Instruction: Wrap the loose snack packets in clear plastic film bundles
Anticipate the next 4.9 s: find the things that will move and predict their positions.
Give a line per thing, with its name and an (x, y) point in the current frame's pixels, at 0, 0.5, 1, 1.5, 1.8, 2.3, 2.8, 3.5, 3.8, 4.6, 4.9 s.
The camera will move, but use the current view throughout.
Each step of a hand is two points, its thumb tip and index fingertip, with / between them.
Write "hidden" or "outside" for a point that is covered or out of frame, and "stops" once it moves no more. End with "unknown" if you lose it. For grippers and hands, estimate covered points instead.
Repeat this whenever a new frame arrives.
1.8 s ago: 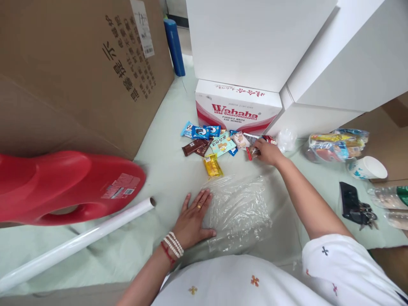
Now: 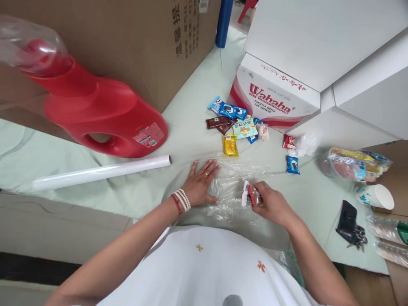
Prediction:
brown snack packet with red edges: (254, 196) (257, 192) (236, 183) (236, 184) (241, 183) (241, 183) (241, 183) (238, 177) (237, 177) (239, 184) (241, 185)
white and dark snack packet: (247, 194) (249, 189) (229, 180) (229, 180) (233, 176) (233, 176) (233, 176) hidden hidden hidden hidden
clear plastic film sheet: (235, 189) (235, 189) (235, 189) (235, 189) (236, 198) (235, 190) (237, 180) (229, 175) (230, 176) (234, 180) (236, 181)
left hand: (219, 200)/(219, 167) (214, 201)/(219, 167) (214, 200)/(219, 167) (212, 200)/(216, 167) (202, 205)/(216, 196) (209, 184)/(212, 186) (215, 195)/(218, 178) (191, 164)/(192, 161) (205, 164)/(204, 163) (230, 186)/(236, 179) (233, 182)/(239, 175)
right hand: (260, 205)/(256, 192) (258, 199)/(254, 185) (244, 191)/(234, 175) (243, 194)/(238, 176) (251, 227)/(251, 209) (261, 213)/(256, 210) (257, 176)/(255, 179) (252, 178)/(251, 179) (253, 180)/(251, 181) (241, 175)/(238, 177) (246, 165)/(246, 157)

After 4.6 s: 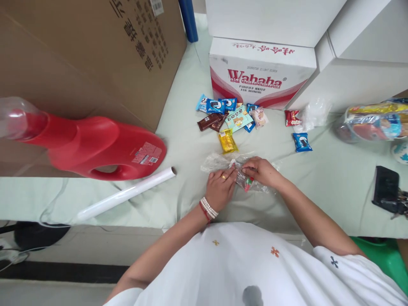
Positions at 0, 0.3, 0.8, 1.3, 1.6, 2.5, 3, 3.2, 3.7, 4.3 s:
brown snack packet with red edges: (244, 178) (247, 177) (245, 180) (238, 176) (236, 174) (237, 172) (237, 173) (237, 174) (244, 178) (247, 178)
clear plastic film sheet: (241, 173) (245, 174) (237, 168) (238, 174) (235, 173) (235, 171) (231, 171) (234, 172) (245, 176) (246, 178)
left hand: (234, 181)/(240, 173) (238, 176)/(242, 168) (238, 176)/(241, 173) (229, 165)/(234, 163) (219, 148)/(224, 153) (223, 158)/(230, 154) (203, 155)/(208, 153) (219, 165)/(214, 165) (241, 171)/(243, 176) (239, 175)/(231, 167)
right hand: (244, 168)/(242, 170) (249, 156)/(247, 147) (244, 172)/(236, 166) (243, 184)/(232, 174) (242, 182)/(232, 169) (244, 184)/(231, 173) (245, 185)/(231, 177) (244, 185)/(231, 178) (242, 191)/(234, 188) (256, 180)/(252, 182)

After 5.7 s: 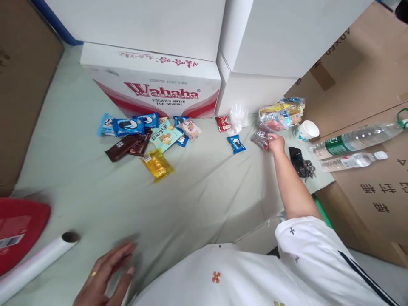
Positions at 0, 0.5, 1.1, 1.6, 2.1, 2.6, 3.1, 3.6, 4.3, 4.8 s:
clear plastic film sheet: hidden hidden (242, 160) (186, 203) (181, 201) (155, 202) (142, 204) (161, 228) (153, 219) (165, 216)

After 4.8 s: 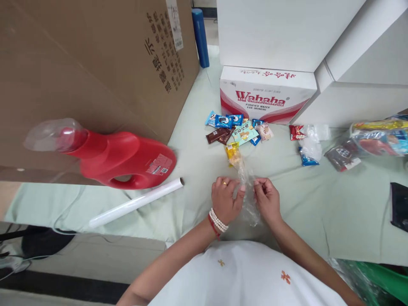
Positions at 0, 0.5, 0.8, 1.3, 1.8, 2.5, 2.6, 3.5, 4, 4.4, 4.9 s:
clear plastic film sheet: (246, 191) (245, 190) (243, 195) (255, 199) (251, 201) stops
mint green snack packet: (245, 133) (245, 133) (245, 133) (245, 133) (245, 133) (275, 134) (283, 153) (256, 185) (242, 192) stops
pale pink snack packet: (264, 132) (264, 132) (264, 132) (264, 132) (264, 132) (264, 132) (264, 132) (264, 132) (264, 132) (265, 136) (247, 189)
left hand: (245, 186)/(240, 182) (216, 171)/(221, 179) (210, 185)/(207, 183) (231, 193)/(232, 177) (231, 200)/(226, 178) (230, 203)/(223, 181) (230, 204)/(223, 181) (227, 199)/(224, 180) stops
right hand: (255, 181)/(254, 184) (269, 179)/(269, 183) (273, 186)/(271, 189) (285, 199)/(283, 197) (268, 189)/(264, 177) (276, 141)/(275, 134) (286, 155)/(286, 149) (259, 193)/(253, 181) (255, 173)/(253, 162) (265, 141)/(271, 132) (251, 197)/(245, 182)

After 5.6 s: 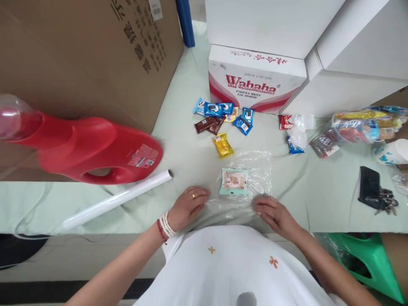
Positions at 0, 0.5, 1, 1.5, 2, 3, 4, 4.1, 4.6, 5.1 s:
clear plastic film sheet: (241, 185) (239, 177) (243, 179) (241, 179) (243, 179) (241, 181) (248, 183) (247, 183) (240, 178) (240, 181)
mint green snack packet: (234, 181) (234, 181) (234, 181) (234, 181) (233, 182) (234, 178) (241, 180) (242, 181) (238, 176) (238, 181)
left hand: (203, 202)/(209, 203) (208, 176)/(210, 176) (207, 175)/(207, 177) (207, 178)/(206, 172) (223, 168)/(217, 159) (225, 175)/(222, 181) (239, 176)/(226, 160) (239, 176)/(230, 164) (240, 181)/(243, 181) (237, 180)/(229, 168)
right hand: (261, 213)/(254, 212) (259, 177)/(261, 184) (232, 167)/(229, 170) (222, 151)/(226, 157) (220, 149)/(223, 152) (228, 202)/(218, 195) (261, 181)/(267, 174) (260, 184)/(262, 182) (247, 183)/(244, 180) (247, 180)/(245, 179)

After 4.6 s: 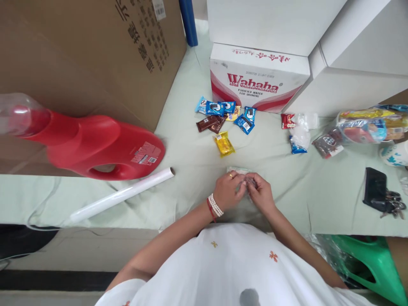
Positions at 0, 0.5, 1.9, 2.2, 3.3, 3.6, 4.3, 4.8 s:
clear plastic film sheet: (241, 177) (240, 180) (239, 170) (259, 182) (350, 154) stops
mint green snack packet: (238, 175) (238, 179) (239, 170) (258, 182) (350, 154) stops
crumpled clear plastic film piece: (300, 136) (300, 136) (300, 136) (300, 136) (300, 135) (307, 132) (234, 166) (238, 164)
crumpled clear plastic film piece: hidden hidden hidden hidden (309, 125) (318, 124) (297, 153) (287, 123)
left hand: (240, 179)/(244, 179) (238, 178)/(230, 167) (239, 180)/(241, 176) (258, 192)/(256, 180) (194, 209)/(191, 206) (185, 210)/(183, 208) (231, 171)/(230, 173) (230, 173)/(228, 176)
right hand: (248, 182)/(245, 178) (247, 179)/(245, 178) (245, 180)/(237, 173) (260, 183)/(258, 174) (303, 135)/(304, 133) (316, 135)/(314, 136) (298, 157)/(299, 156) (245, 168)/(246, 170)

